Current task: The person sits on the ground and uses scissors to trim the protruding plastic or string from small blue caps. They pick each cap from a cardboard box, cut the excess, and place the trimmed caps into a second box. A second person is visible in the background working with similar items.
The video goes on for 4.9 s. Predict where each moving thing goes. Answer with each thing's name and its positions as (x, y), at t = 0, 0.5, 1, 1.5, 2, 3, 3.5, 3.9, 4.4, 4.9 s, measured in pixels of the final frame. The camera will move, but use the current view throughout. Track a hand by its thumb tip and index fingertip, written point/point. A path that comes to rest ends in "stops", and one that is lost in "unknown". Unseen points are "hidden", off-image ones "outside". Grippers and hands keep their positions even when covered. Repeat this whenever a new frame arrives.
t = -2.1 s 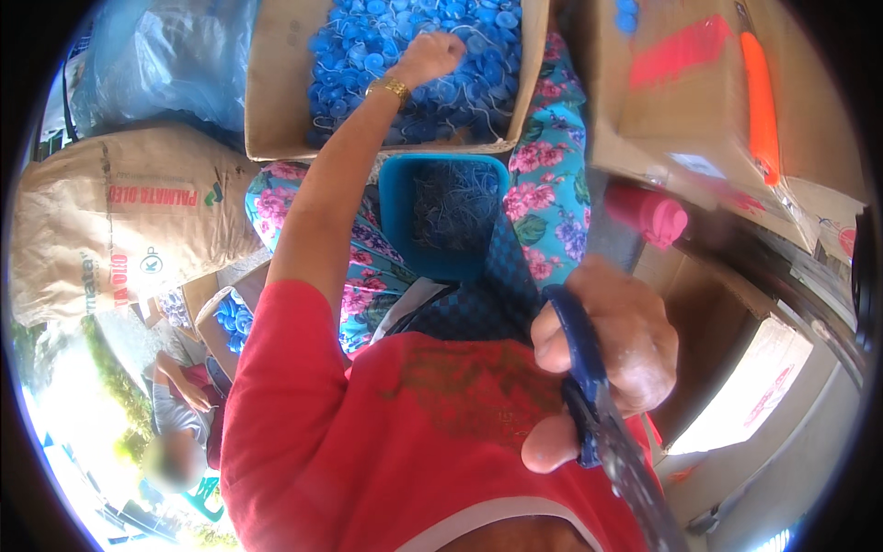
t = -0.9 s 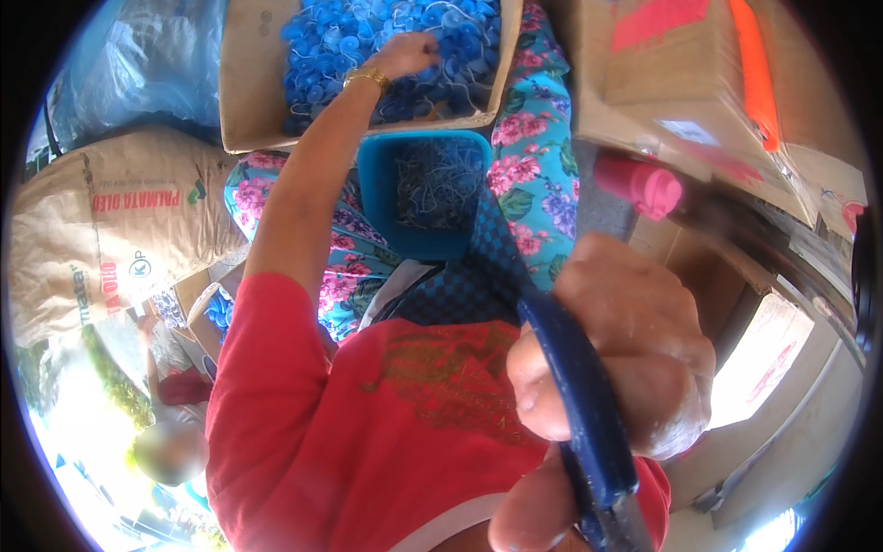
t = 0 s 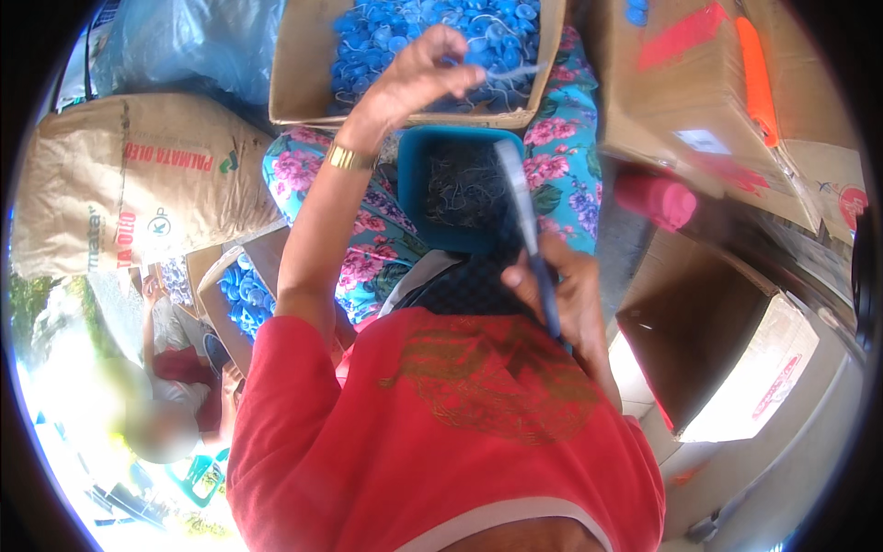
blue-handled scissors: (531, 248) (577, 168) (541, 255) (519, 248) (508, 259) (562, 408) (529, 263) (528, 239) (526, 232) (525, 230)
small blue plastic cap: (453, 61) (468, 210) (442, 201) (446, 213) (447, 220) (468, 209) (470, 182) (465, 169) (472, 167) (472, 163)
left hand: (484, 75)/(471, 61) (477, 210)/(475, 191) (438, 167)/(492, 169) (445, 176)/(504, 186) (446, 186)/(499, 200) (478, 183)/(499, 182) (455, 180)/(494, 157) (456, 178)/(486, 145) (470, 193)/(489, 147) (465, 180)/(486, 148)
right hand: (505, 278)/(527, 276) (519, 205)/(531, 188) (505, 286)/(534, 269) (490, 277)/(517, 284) (487, 285)/(514, 302) (477, 436)/(520, 350) (481, 305)/(533, 284) (502, 262)/(551, 265) (496, 258)/(548, 264) (493, 253)/(545, 260)

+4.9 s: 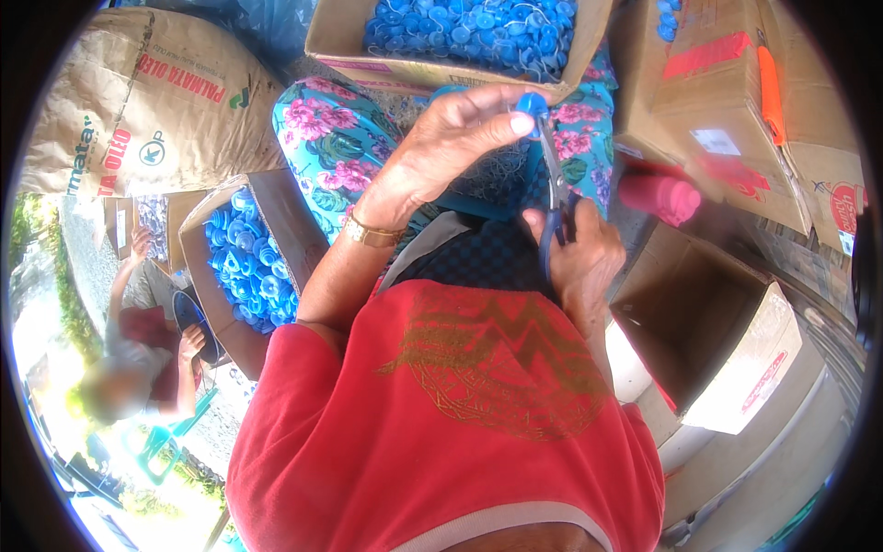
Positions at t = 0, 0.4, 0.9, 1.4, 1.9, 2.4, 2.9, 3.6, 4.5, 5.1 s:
blue-handled scissors: (556, 193) (557, 194) (558, 191) (558, 190) (558, 197) (552, 191) (542, 184) (547, 187) (574, 207) (560, 215)
small blue plastic cap: (531, 110) (529, 114) (532, 119) (530, 123) (496, 117) (396, 107) hidden hidden hidden hidden
small blue plastic cap: hidden hidden hidden hidden hidden hidden hidden hidden (521, 116) (523, 133)
left hand: (529, 119)/(541, 103) (515, 104)/(541, 104) (519, 113)/(546, 111) (525, 120)/(544, 117) (509, 137)/(511, 100) (409, 128)/(398, 84) (387, 57)/(387, 40) (511, 54)/(513, 41) (520, 86)/(552, 107) (532, 103)/(575, 122)
right hand: (521, 212)/(572, 225) (520, 216)/(570, 226) (524, 212)/(573, 223) (525, 211)/(573, 220) (525, 212)/(565, 228) (523, 206)/(562, 218) (517, 202)/(556, 215) (524, 202)/(559, 222) (545, 215)/(572, 237) (529, 233)/(558, 249)

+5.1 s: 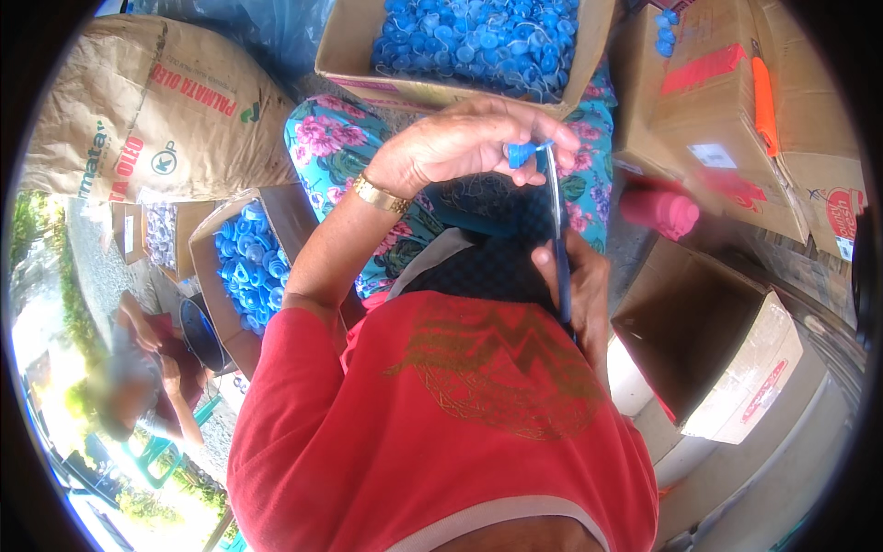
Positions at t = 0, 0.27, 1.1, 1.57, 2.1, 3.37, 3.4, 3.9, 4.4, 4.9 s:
blue-handled scissors: (559, 232) (559, 228) (553, 233) (552, 232) (558, 219) (557, 206) (557, 206) (560, 199) (564, 213) (570, 241)
small blue plastic cap: (521, 155) (521, 154) (525, 166) (523, 170) (533, 204) hidden hidden hidden hidden hidden
small blue plastic cap: hidden hidden hidden hidden hidden hidden hidden hidden (555, 63) (536, 132)
left hand: (530, 126)/(572, 142) (529, 123)/(574, 148) (534, 142)/(572, 162) (529, 146)/(564, 160) (544, 184)/(572, 194) (358, 100)/(357, 83) (392, 84)/(395, 71) (549, 64)/(552, 53) (548, 54)/(563, 56) (541, 101)/(569, 134)
right hand: (529, 250)/(557, 265) (530, 250)/(550, 264) (538, 250)/(544, 283) (536, 245)/(540, 279) (548, 233)/(539, 266) (546, 217)/(541, 252) (545, 218)/(541, 252) (545, 210)/(543, 251) (544, 221)/(541, 253) (544, 249)/(547, 270)

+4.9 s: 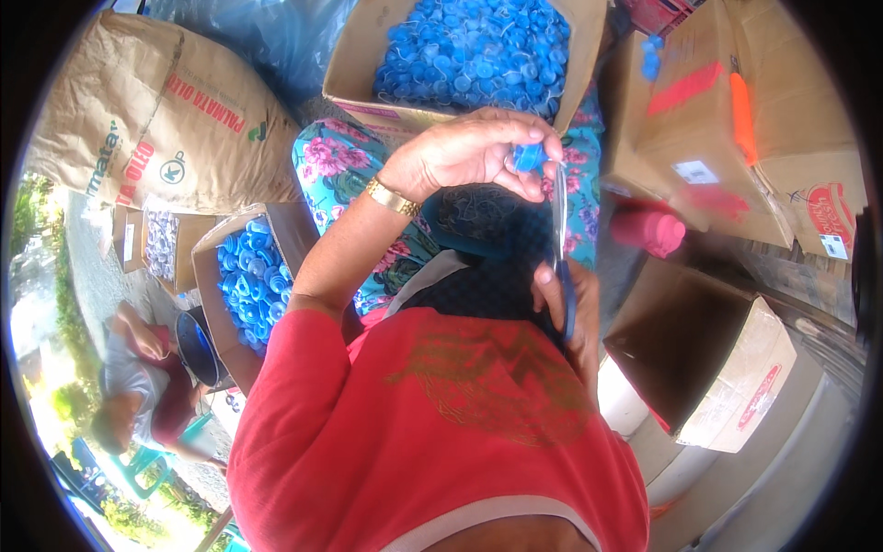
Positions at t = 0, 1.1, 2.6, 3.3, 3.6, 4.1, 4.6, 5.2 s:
blue-handled scissors: (560, 255) (560, 262) (586, 190) (575, 158) (557, 150) stops
orange utility knife: (742, 115) (742, 115) (742, 115) (742, 115) (742, 115) (733, 87) (671, 172) (571, 197)
small blue plastic cap: (528, 156) (531, 195) (521, 166) (518, 157) (509, 152) (503, 157) (492, 142) (498, 144)
left hand: (532, 127)/(559, 157) (539, 161)/(575, 185) (509, 165)/(540, 143) (505, 169)/(528, 124) (497, 161)/(517, 122) (474, 144)/(516, 145) (452, 124)/(517, 106) (457, 124)/(518, 117)
right hand: (537, 265)/(540, 287) (542, 276)/(543, 297) (575, 207)/(609, 206) (573, 193)/(599, 176) (641, 157)/(654, 155) (728, 109)/(738, 93) (651, 177)/(661, 137) (570, 212)/(573, 170)

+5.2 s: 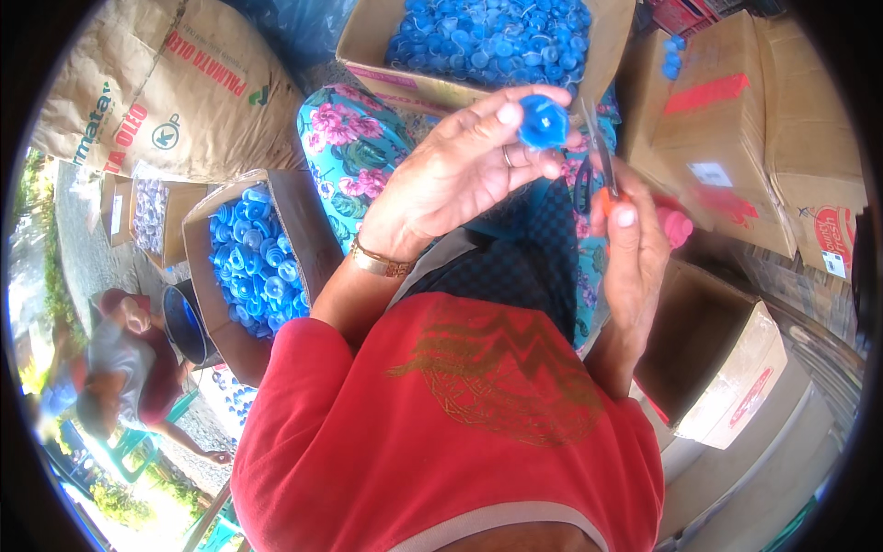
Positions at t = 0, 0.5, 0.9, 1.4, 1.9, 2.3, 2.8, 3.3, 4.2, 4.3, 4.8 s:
orange utility knife: (608, 186) (602, 189) (590, 198) (577, 213) (579, 217) (572, 220) (558, 209) (567, 200) (570, 215) (569, 226) (574, 228)
small blue plastic cap: (542, 123) (523, 122) (531, 127) (544, 151) (556, 156) (559, 162) (562, 156) (563, 155) (562, 155) (564, 153) (555, 148)
left hand: (507, 97)/(561, 99) (495, 81)/(568, 109) (502, 74)/(572, 131) (532, 97)/(567, 159) (547, 105)/(563, 161) (552, 110)/(561, 167) (543, 117)/(552, 148) (561, 165)/(564, 131) (550, 180)/(565, 120) (550, 181)/(565, 124) (553, 167)/(560, 121)
right hand: (606, 200)/(608, 159) (610, 189)/(599, 148) (588, 197)/(587, 148) (550, 197)/(576, 130) (548, 199)/(576, 132) (551, 210)/(580, 143) (551, 180)/(569, 143) (557, 186)/(579, 129) (567, 185)/(577, 130) (572, 178)/(579, 128) (603, 163)/(576, 128)

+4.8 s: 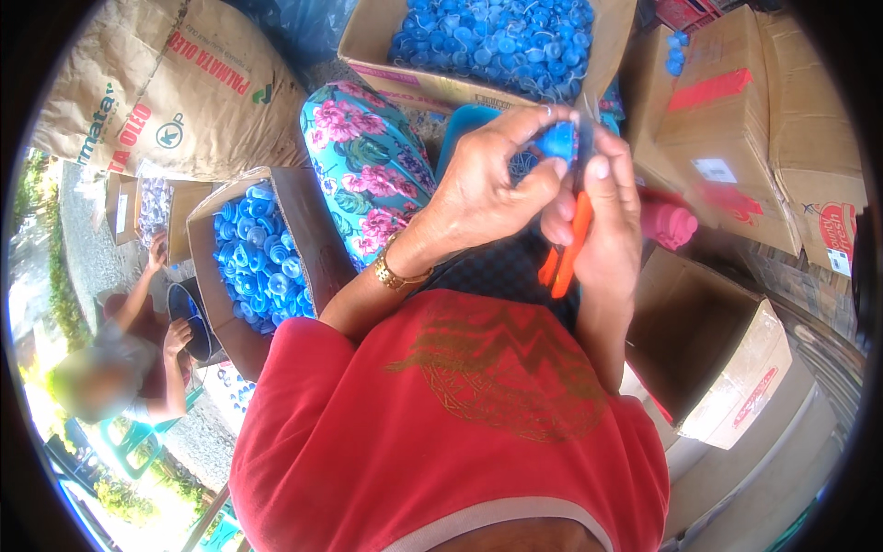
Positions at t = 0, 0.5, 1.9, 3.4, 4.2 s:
orange utility knife: (574, 221) hidden hidden (589, 242) (664, 158)
small blue plastic cap: (557, 142) (536, 128) (547, 171) (542, 142) (490, 144)
left hand: (555, 161)/(562, 116) (520, 88)/(564, 114) (550, 104)/(563, 158) (527, 99)/(560, 132) (494, 140)/(501, 130)
right hand: (605, 157)/(578, 122) (552, 190)/(577, 135) (573, 184)/(586, 141) (603, 187)/(585, 157) (653, 184)/(684, 150)

